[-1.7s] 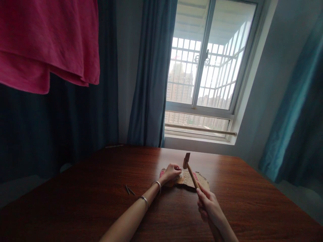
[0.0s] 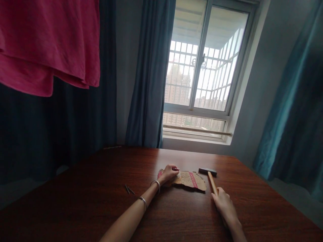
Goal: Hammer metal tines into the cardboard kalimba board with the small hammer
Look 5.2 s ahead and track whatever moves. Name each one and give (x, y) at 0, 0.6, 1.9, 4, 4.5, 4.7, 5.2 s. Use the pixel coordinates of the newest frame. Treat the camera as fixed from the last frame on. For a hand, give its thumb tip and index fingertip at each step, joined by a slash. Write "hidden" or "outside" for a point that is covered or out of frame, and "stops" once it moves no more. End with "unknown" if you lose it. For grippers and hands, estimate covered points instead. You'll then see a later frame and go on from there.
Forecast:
small wooden-handled hammer: (216, 191) (217, 192) (219, 197) stops
thin metal tine: (131, 190) (131, 190) hidden (134, 186) (161, 171) (178, 172) (183, 174)
left hand: (178, 172)/(179, 172) (178, 173)/(179, 173) (168, 158)/(171, 160) (133, 187)/(130, 188) (160, 173)/(157, 177) (178, 173)/(177, 176) (185, 175)/(184, 178)
right hand: (214, 194)/(215, 191) (217, 194)/(220, 197) (192, 177)/(191, 178) (192, 178)/(191, 178) (186, 177)/(182, 176) (184, 176)/(180, 176) (186, 174)/(184, 173)

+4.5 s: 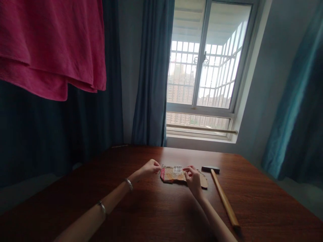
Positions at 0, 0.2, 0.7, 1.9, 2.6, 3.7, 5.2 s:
thin metal tine: (164, 167) (180, 168) (184, 170) (194, 170) (183, 167) (182, 169) (182, 170)
left hand: (162, 169)/(160, 173) (180, 169)/(178, 172) (186, 171)/(185, 174) (173, 162)/(172, 159) (172, 163)/(173, 161) (183, 169)/(182, 167) (183, 168)/(182, 169)
right hand: (187, 172)/(183, 172) (185, 171)/(181, 171) (187, 170)/(185, 169) (194, 168)/(194, 170) (185, 165)/(183, 166) (184, 170)/(182, 171) (218, 186)/(221, 187)

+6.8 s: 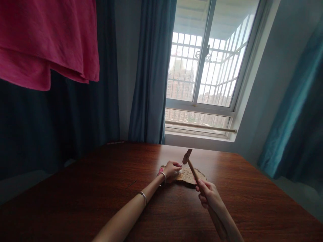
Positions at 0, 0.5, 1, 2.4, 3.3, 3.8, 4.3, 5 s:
small wooden-handled hammer: (199, 185) (199, 185) (197, 185) (197, 184) (216, 190) (219, 193) (221, 194) (222, 195)
left hand: (182, 168)/(182, 168) (182, 169)/(182, 168) (183, 168)/(182, 168) (183, 168)/(182, 168) (182, 169)/(182, 169) (182, 169)/(182, 169) (182, 169)/(182, 168) (183, 168)/(181, 161)
right hand: (198, 180)/(198, 188) (198, 180)/(198, 190) (197, 180)/(197, 190) (197, 180)/(196, 190) (214, 189)/(212, 182) (218, 192)/(215, 187) (222, 194)/(219, 190) (192, 174)/(188, 170)

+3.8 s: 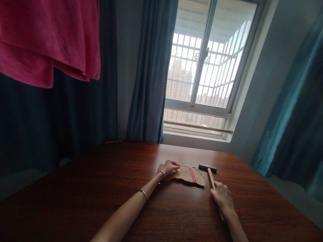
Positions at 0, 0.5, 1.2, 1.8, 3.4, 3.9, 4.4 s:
thin metal tine: (132, 181) (132, 181) (132, 181) hidden (180, 167) (182, 169) (187, 166)
left hand: (180, 168)/(180, 167) (180, 168)/(180, 167) (181, 166)/(179, 160) (164, 156)/(164, 157) (180, 167)/(179, 170) (183, 170)/(182, 172) (179, 162)/(180, 163)
right hand: (214, 189)/(211, 184) (217, 191)/(215, 187) (190, 172)/(186, 169) (189, 174)/(186, 171) (183, 169)/(180, 169) (184, 169)/(181, 169) (187, 166)/(185, 167)

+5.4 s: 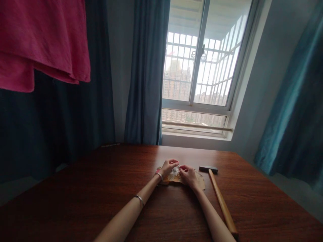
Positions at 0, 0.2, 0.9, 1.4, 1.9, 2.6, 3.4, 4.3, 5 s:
small wooden-handled hammer: (218, 194) (218, 194) (218, 194) (219, 194) (220, 190) (201, 183) (195, 187) stops
right hand: (181, 169)/(178, 169) (181, 170)/(179, 170) (184, 170)/(182, 168) (221, 199)/(227, 201) (221, 191)/(223, 199) (203, 186)/(201, 189) (197, 188)/(199, 195) (197, 190)/(196, 196) (198, 190)/(196, 193)

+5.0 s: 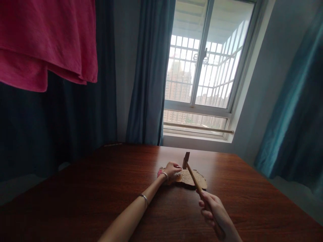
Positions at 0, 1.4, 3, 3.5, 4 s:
small wooden-handled hammer: (199, 190) (223, 196) stops
left hand: (182, 170)/(181, 170) (171, 159)/(171, 158) (172, 182)/(176, 173) (172, 178)/(172, 173) (172, 177)/(172, 175)
right hand: (201, 190)/(199, 193) (223, 200)/(223, 193) (184, 178)/(185, 174) (185, 177)/(185, 172) (185, 175)/(182, 174)

